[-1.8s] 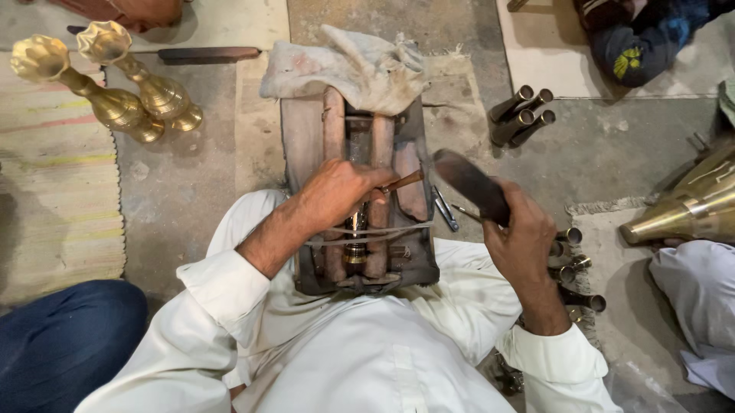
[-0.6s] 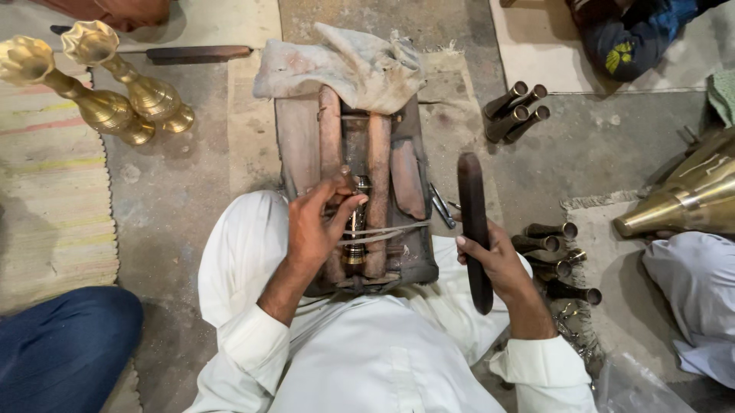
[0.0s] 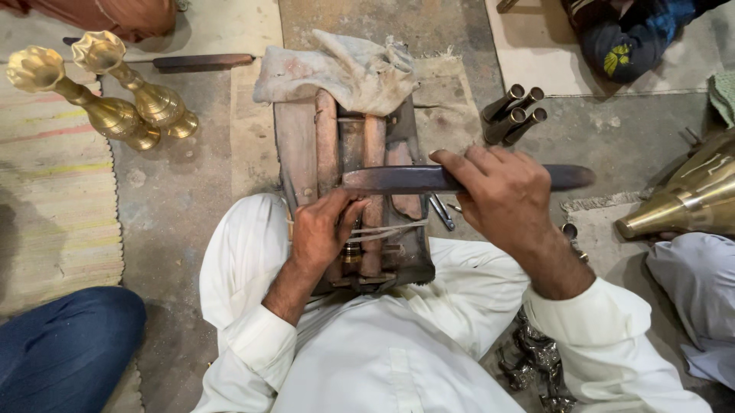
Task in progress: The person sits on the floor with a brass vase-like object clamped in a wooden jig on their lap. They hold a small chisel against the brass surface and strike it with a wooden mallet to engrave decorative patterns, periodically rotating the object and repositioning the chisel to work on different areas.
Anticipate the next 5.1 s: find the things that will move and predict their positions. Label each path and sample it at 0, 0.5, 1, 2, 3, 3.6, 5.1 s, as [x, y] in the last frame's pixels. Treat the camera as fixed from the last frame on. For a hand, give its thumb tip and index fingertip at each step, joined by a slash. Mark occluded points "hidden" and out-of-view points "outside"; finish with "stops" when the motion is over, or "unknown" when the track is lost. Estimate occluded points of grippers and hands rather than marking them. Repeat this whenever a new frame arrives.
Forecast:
dark wooden mallet stick: [469, 178] [491, 179] [477, 252] [486, 178] [476, 280] hidden hidden
small chisel: [355, 197] [362, 192] [291, 190] [393, 183] [311, 210] [312, 223] hidden
grey cord loop: [367, 234] [367, 234] [367, 234] [367, 234] [367, 234] [353, 235] [346, 213]
left hand: [364, 201]/[355, 194] [363, 202]/[357, 183] [310, 209]/[303, 192] [380, 200]/[382, 182] [320, 232]/[315, 216] [316, 243]/[310, 224] [310, 182]/[306, 166]
right hand: [466, 187]/[446, 156] [483, 189]/[467, 157] [455, 254]/[459, 240] [483, 202]/[493, 172] [457, 279]/[463, 265] [394, 246]/[396, 226] [386, 237]/[398, 218]

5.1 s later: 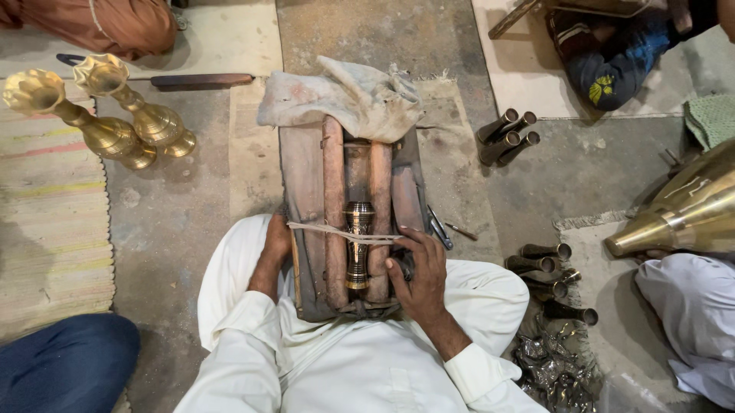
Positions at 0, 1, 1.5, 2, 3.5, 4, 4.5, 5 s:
dark wooden mallet stick: hidden hidden hidden hidden hidden [464, 256] [476, 216] [480, 224]
small chisel: hidden hidden [264, 220] [295, 219] [316, 230] [378, 226] [385, 226] [384, 228]
grey cord loop: [350, 236] [347, 237] [347, 236] [357, 235] [365, 229] stops
left hand: [311, 203]/[307, 186] [325, 202]/[330, 195] [290, 208]/[281, 199] [313, 216]/[305, 204] [331, 251]/[328, 228] [374, 246]/[375, 219] [371, 245]/[372, 230] [374, 247]/[372, 232]
right hand: [389, 259]/[400, 240] [390, 259]/[402, 239] [401, 253]/[405, 241] [400, 254]/[400, 238] [423, 250]/[419, 238] [459, 272]/[451, 259] [480, 234]/[478, 203] [483, 239]/[477, 213]

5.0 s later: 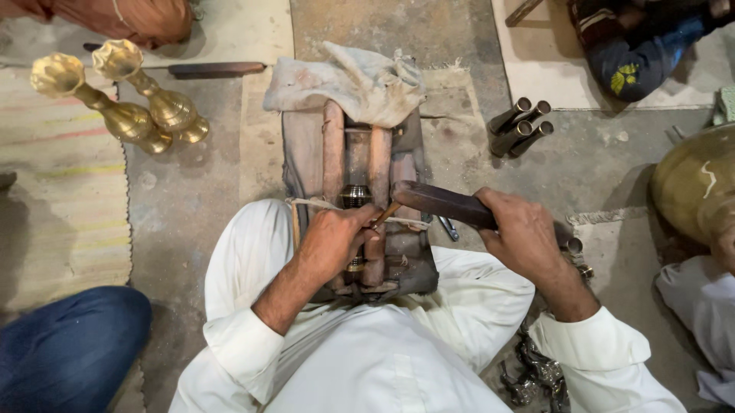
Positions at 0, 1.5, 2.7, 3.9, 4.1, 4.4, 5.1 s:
dark wooden mallet stick: [482, 213] [457, 176] [445, 154] [363, 183] [356, 175] [367, 169] [460, 174]
small chisel: [385, 215] [362, 215] [344, 216] [298, 218] [294, 223] [307, 217] [365, 215]
left hand: [374, 233]/[373, 218] [363, 233]/[358, 209] [352, 232]/[351, 222] [319, 234]/[310, 217] [314, 239]/[307, 224] [327, 237]/[321, 216] [366, 237]/[360, 216]
right hand: [486, 228]/[480, 202] [465, 196]/[458, 169] [441, 158]/[419, 149] [342, 205]/[368, 185] [352, 206]/[357, 187] [362, 205]/[359, 186] [448, 199]/[454, 166]

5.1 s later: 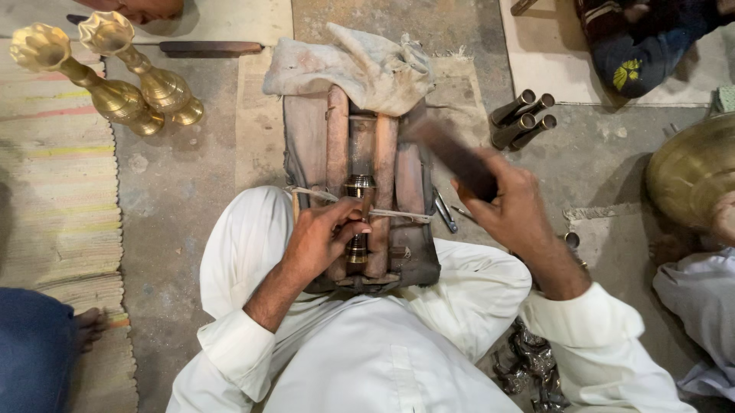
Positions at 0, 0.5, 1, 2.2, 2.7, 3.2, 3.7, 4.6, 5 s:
dark wooden mallet stick: [465, 166] [471, 181] [471, 156] [386, 167] [460, 185] [465, 171] [463, 173] [418, 172] [475, 186]
small chisel: [366, 205] [357, 210] [355, 206] [330, 211] [367, 207] [362, 208] [345, 206] [369, 205] [370, 205]
left hand: [367, 228]/[361, 206] [356, 226]/[357, 206] [359, 226]/[357, 202] [338, 229]/[333, 206] [364, 225]/[366, 202] [363, 227]/[358, 203] [354, 220]/[346, 201] [366, 227]/[367, 199] [365, 226]/[367, 200]
right hand: [452, 191]/[460, 158] [467, 189]/[455, 158] [465, 161]/[448, 143] [376, 199]/[380, 183] [465, 206]/[461, 166] [464, 180]/[448, 154] [460, 189]/[447, 163] [406, 197]/[405, 173] [470, 201]/[460, 169]

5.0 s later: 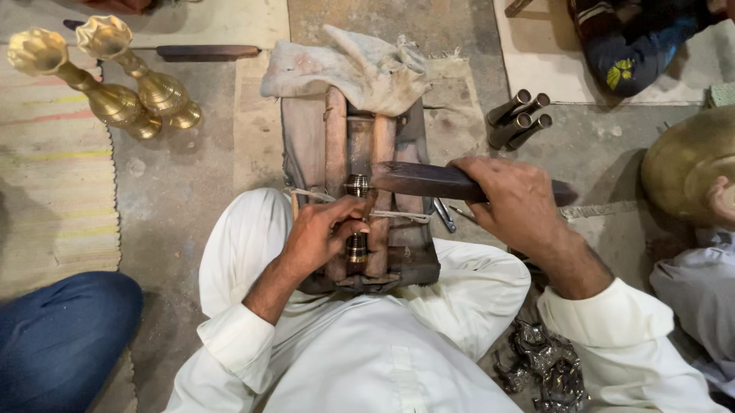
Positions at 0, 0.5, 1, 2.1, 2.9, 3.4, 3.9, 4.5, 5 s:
dark wooden mallet stick: [473, 185] [477, 175] [480, 171] [377, 164] [478, 186] [478, 140] [480, 173] [458, 152] [457, 150]
small chisel: [369, 205] [364, 203] [363, 201] [336, 203] [372, 205] [365, 205] [351, 205] [344, 206] [345, 205]
left hand: [364, 226]/[366, 201] [363, 226]/[359, 202] [365, 225]/[360, 201] [346, 225]/[342, 202] [368, 227]/[366, 207] [367, 226]/[361, 206] [355, 221]/[351, 200] [349, 223]/[346, 210] [351, 224]/[346, 217]
right hand: [468, 200]/[458, 168] [470, 183]/[457, 160] [472, 178]/[461, 152] [368, 198]/[374, 182] [471, 202]/[458, 164] [465, 170]/[480, 147] [467, 183]/[454, 160] [445, 154]/[422, 142] [443, 153]/[422, 141]

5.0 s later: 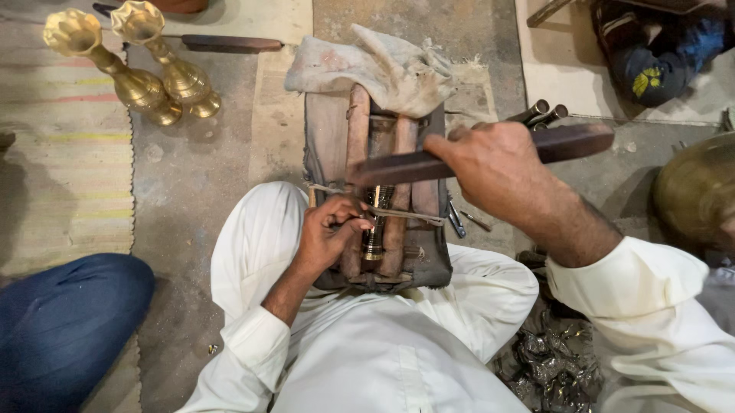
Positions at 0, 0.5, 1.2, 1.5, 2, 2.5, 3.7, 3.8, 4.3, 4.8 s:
dark wooden mallet stick: [480, 155] [376, 168] [451, 179] [490, 191] [501, 186] [502, 177] [446, 300] stops
small chisel: [359, 203] [308, 204] [380, 205] [380, 207] [383, 206] [377, 208] hidden hidden [264, 164] [268, 160]
grey cord loop: [378, 211] [378, 211] [378, 211] [378, 211] [378, 211] [378, 211] [370, 215] [368, 215] [342, 199] [370, 180]
left hand: [364, 222]/[360, 215] [329, 221]/[320, 203] [379, 225]/[378, 197] [376, 225]/[379, 205] [379, 224]/[382, 205] [374, 227]/[375, 202] [328, 183]/[323, 167] [329, 179]/[315, 158] [275, 138]/[292, 146] [305, 146]/[283, 165]
right hand: [463, 157]/[442, 144] [368, 198]/[387, 178] [438, 206]/[443, 173] [483, 209]/[470, 171] [493, 195]/[479, 172] [492, 185]/[473, 159] [452, 265]/[454, 252] [433, 254]/[441, 237] [391, 242]/[402, 223] [439, 198]/[442, 187]

